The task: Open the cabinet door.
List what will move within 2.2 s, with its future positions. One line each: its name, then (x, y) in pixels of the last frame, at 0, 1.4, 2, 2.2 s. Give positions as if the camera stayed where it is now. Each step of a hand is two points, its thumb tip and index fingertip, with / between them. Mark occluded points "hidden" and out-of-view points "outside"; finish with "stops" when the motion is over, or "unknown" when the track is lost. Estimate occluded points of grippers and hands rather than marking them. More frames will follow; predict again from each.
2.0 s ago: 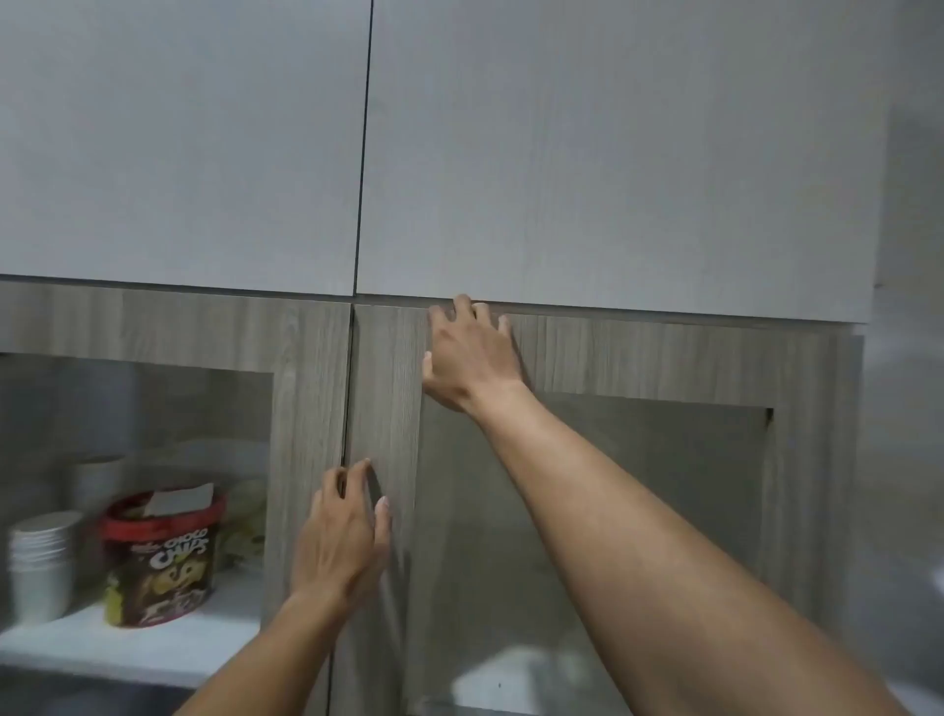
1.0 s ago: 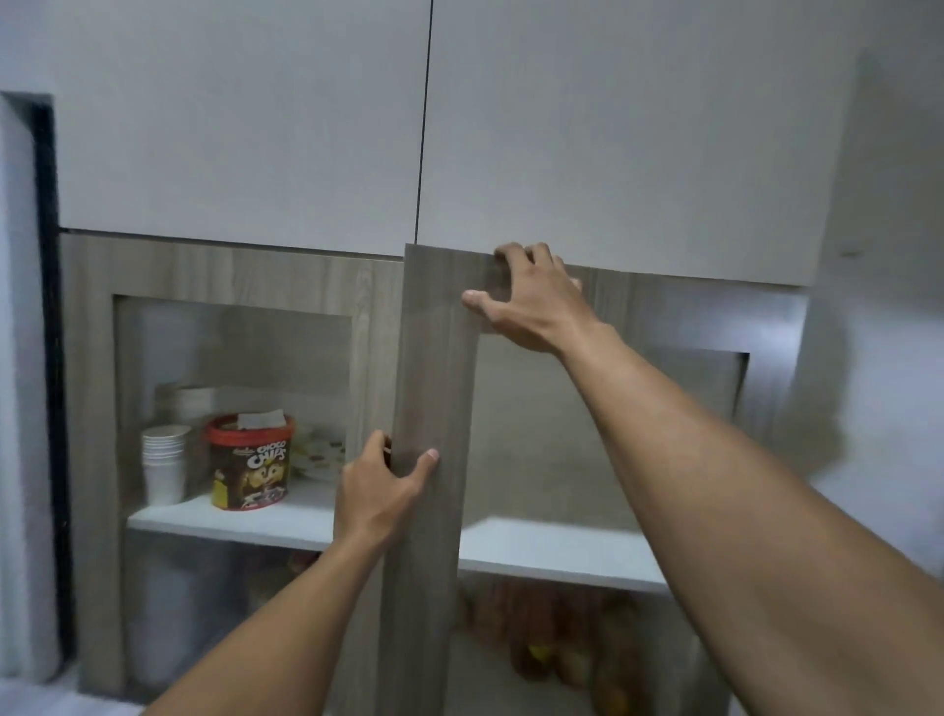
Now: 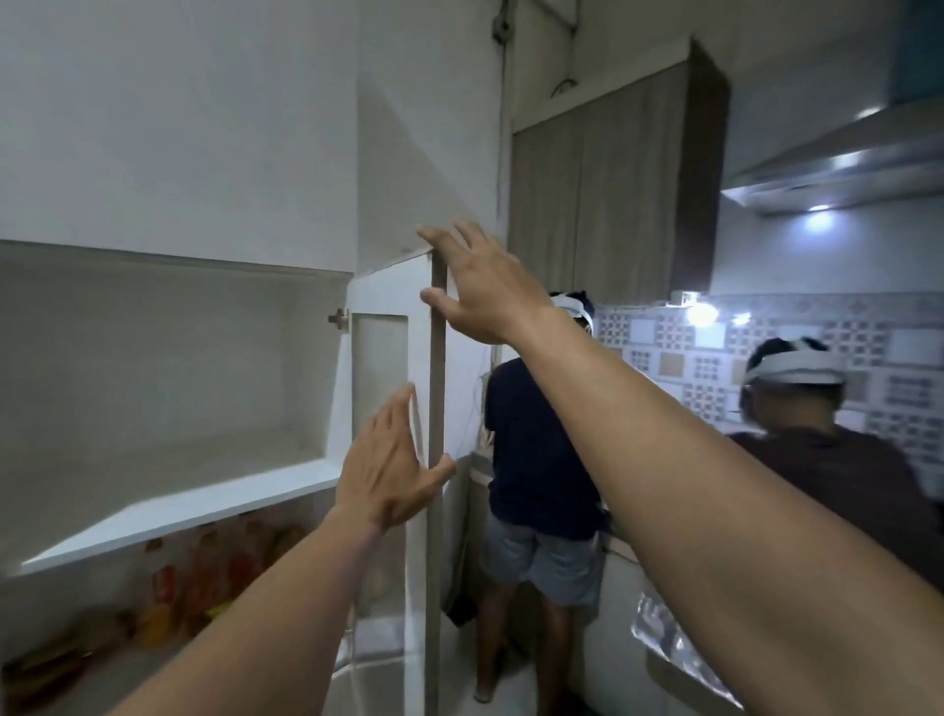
wood-framed glass cabinet door: (389, 502) (512, 437) (447, 467) (447, 467)
left hand: (456, 451)/(410, 381) (573, 380)/(547, 343) (277, 412)/(250, 365) (103, 459)/(63, 404)
right hand: (428, 289)/(427, 231) (578, 312)/(584, 265) (339, 371)/(347, 319) (179, 412)/(190, 351)

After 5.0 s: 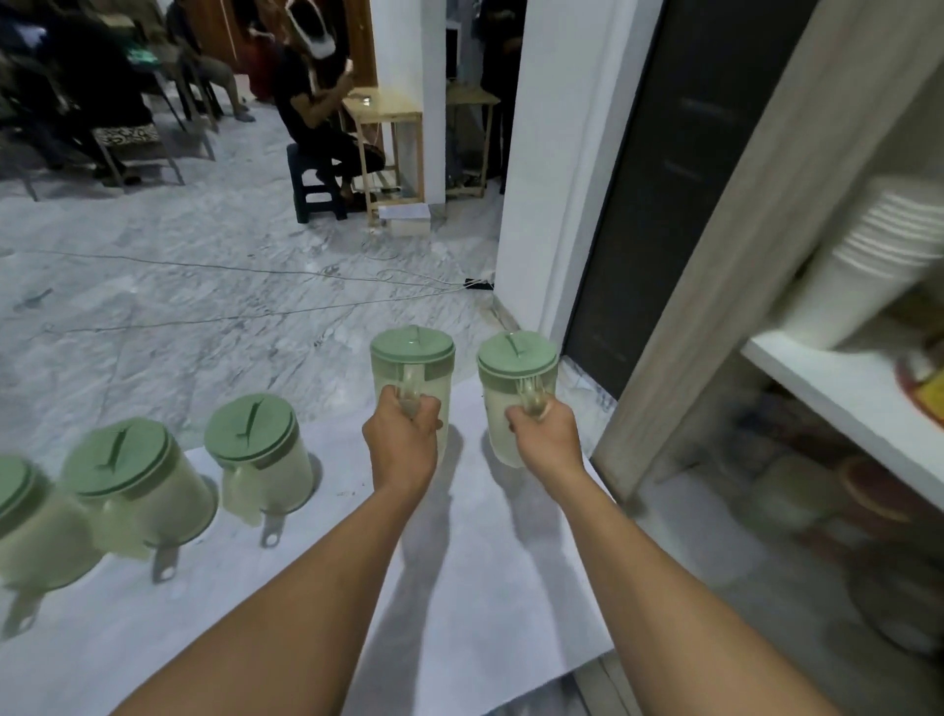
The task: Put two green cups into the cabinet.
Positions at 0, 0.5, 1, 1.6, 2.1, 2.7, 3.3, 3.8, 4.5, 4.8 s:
green lidded cup: (518, 396) (675, 554) hidden hidden hidden hidden hidden hidden hidden hidden
green lidded cup: (411, 390) (430, 408) hidden hidden hidden hidden hidden hidden hidden hidden
left hand: (426, 402)/(424, 405) (430, 432)/(421, 453) unknown
right hand: (512, 410)/(512, 416) (679, 516)/(674, 529) unknown

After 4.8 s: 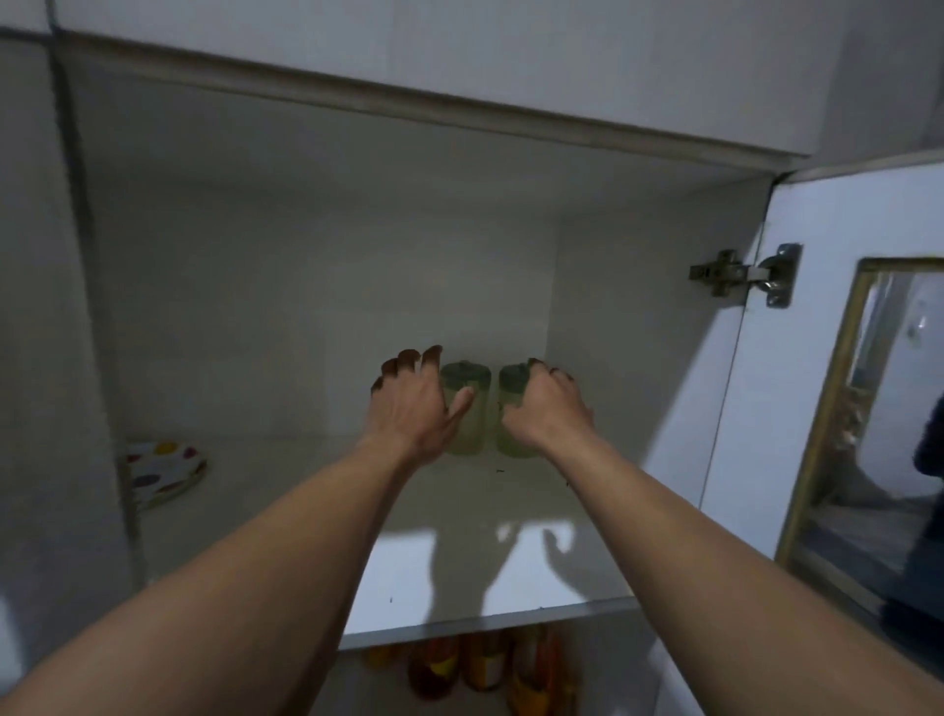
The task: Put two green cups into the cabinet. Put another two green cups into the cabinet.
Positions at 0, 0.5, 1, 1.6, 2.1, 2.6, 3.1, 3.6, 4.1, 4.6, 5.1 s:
left hand: (470, 382)/(433, 342) (252, 437)/(198, 371) unknown
right hand: (512, 408)/(530, 370) (377, 405)/(420, 340) unknown

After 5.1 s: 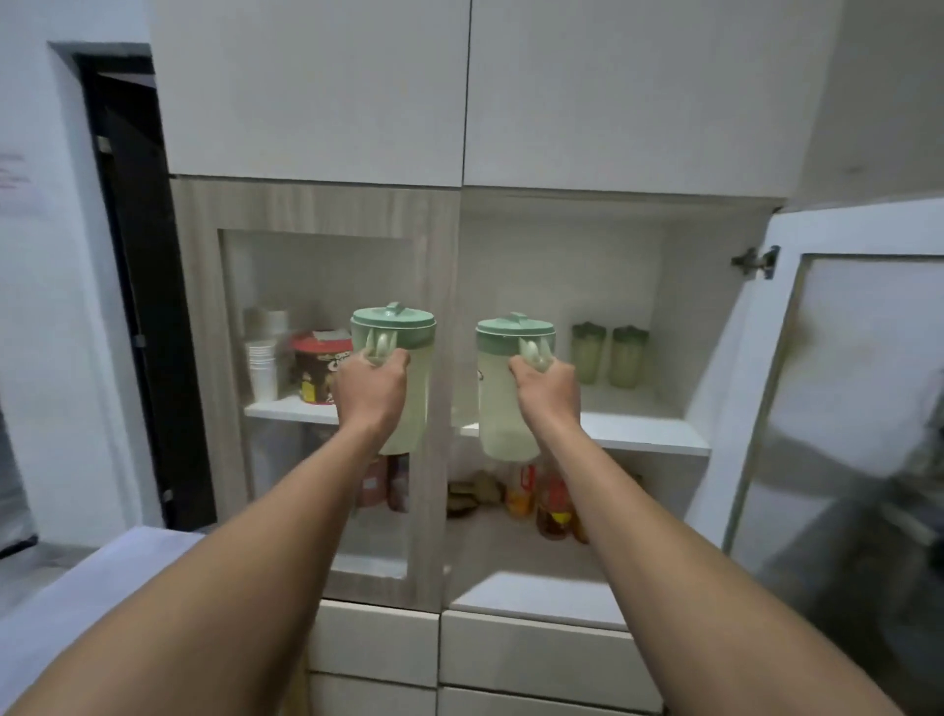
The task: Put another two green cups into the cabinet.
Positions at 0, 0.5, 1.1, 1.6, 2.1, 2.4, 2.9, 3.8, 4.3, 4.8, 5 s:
green lidded cup: (513, 387) (614, 368) (608, 344) (574, 353) (561, 357) (557, 355) stops
green lidded cup: (392, 378) (521, 362) (538, 333) (524, 345) (518, 353) stops
left hand: (402, 350)/(404, 372) (536, 337)/(540, 352) (546, 314)/(547, 328) (536, 328)/(531, 337) (531, 339)/(528, 345) (529, 338)/(525, 344) (537, 340)/(507, 333) (531, 302)/(514, 287) (400, 349)/(364, 316) outside outside
right hand: (515, 360)/(514, 373) (621, 347)/(623, 357) (606, 325)/(604, 330) (574, 341)/(577, 347) (558, 346)/(560, 351) (553, 344)/(555, 350) (554, 341)/(581, 334) (555, 301)/(575, 289) (435, 328)/(458, 299) (7, 444)/(77, 359) outside

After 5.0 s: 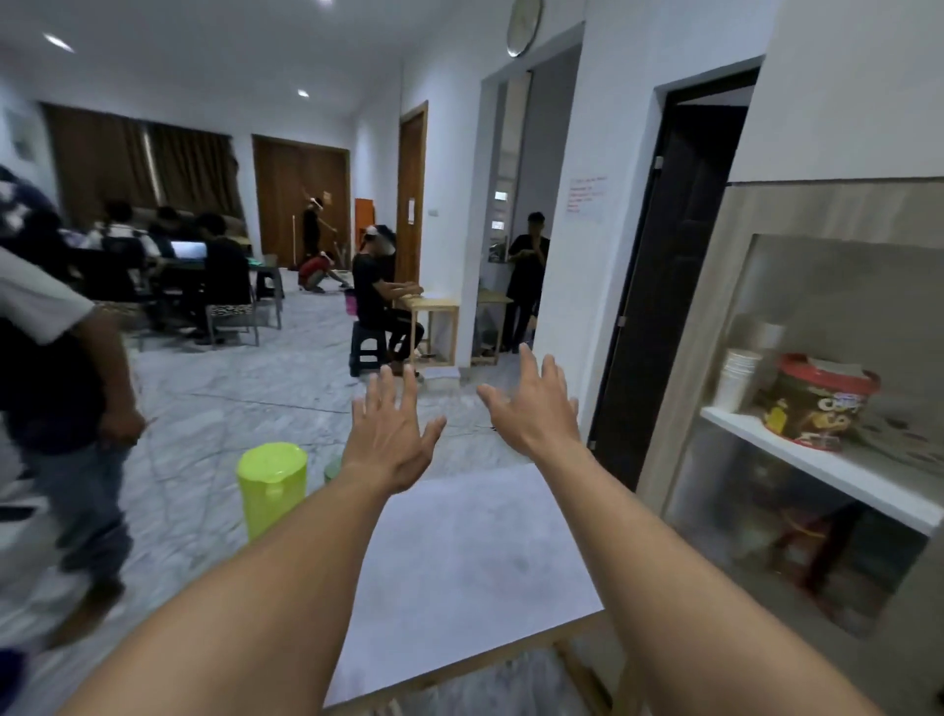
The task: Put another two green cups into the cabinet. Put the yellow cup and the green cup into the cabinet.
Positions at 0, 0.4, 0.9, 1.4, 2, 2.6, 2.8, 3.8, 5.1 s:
green lidded cup: (333, 471) (333, 471) (333, 471) (335, 486) (361, 472) (531, 441) (646, 455) outside outside
large yellow lidded cup: (273, 486) (273, 486) (273, 486) (261, 486) (285, 464) (432, 419) (520, 420) outside outside
left hand: (440, 411)/(405, 363) (305, 464)/(262, 428) (282, 491)/(241, 488) (272, 484)/(266, 499) (289, 456)/(290, 471) (437, 391)/(426, 417) (532, 386)/(518, 415) outside outside
right hand: (484, 381)/(528, 343) (352, 441)/(390, 407) (313, 494)/(342, 478) (316, 504)/(329, 509) (355, 480)/(359, 483) (528, 438)/(526, 447) (648, 442)/(647, 454) outside outside

